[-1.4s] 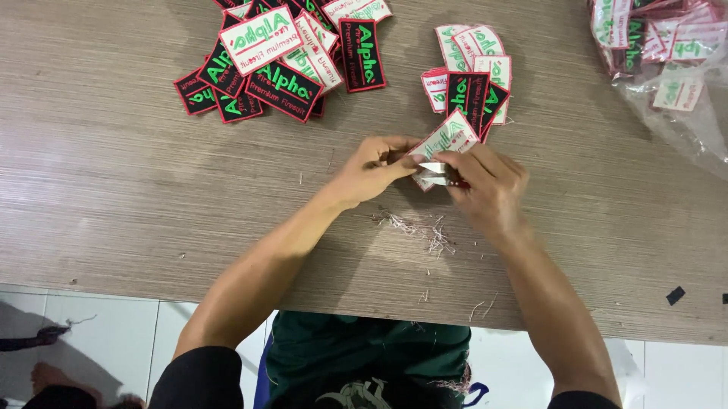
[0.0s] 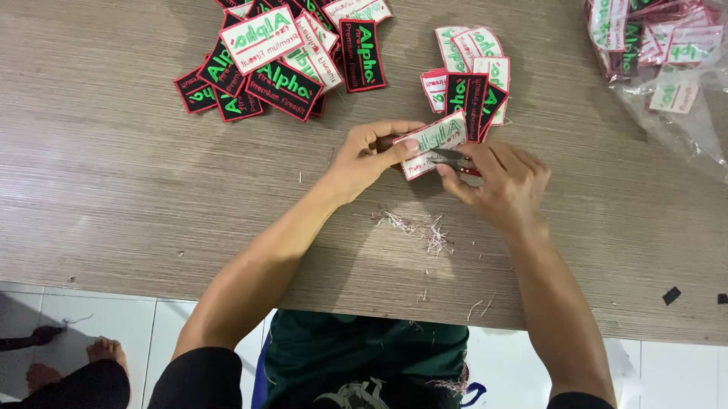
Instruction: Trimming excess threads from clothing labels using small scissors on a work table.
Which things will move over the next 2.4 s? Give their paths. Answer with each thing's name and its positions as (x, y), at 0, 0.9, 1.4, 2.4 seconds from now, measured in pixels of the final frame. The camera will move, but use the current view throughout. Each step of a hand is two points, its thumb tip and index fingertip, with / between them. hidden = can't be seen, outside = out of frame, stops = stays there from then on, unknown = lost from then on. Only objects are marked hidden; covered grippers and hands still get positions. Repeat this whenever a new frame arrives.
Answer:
white Alpha label with red border: (432, 144) (434, 150) (430, 152) (422, 157)
small red-handled thread snips: (457, 164) (454, 171) (496, 150) (466, 150)
left hand: (420, 145)/(422, 126) (418, 144)/(420, 131) (420, 151)/(422, 140) (416, 154)/(421, 151)
right hand: (444, 161)/(463, 152) (435, 167)/(454, 169) (435, 149)/(486, 139) (455, 150)/(477, 146)

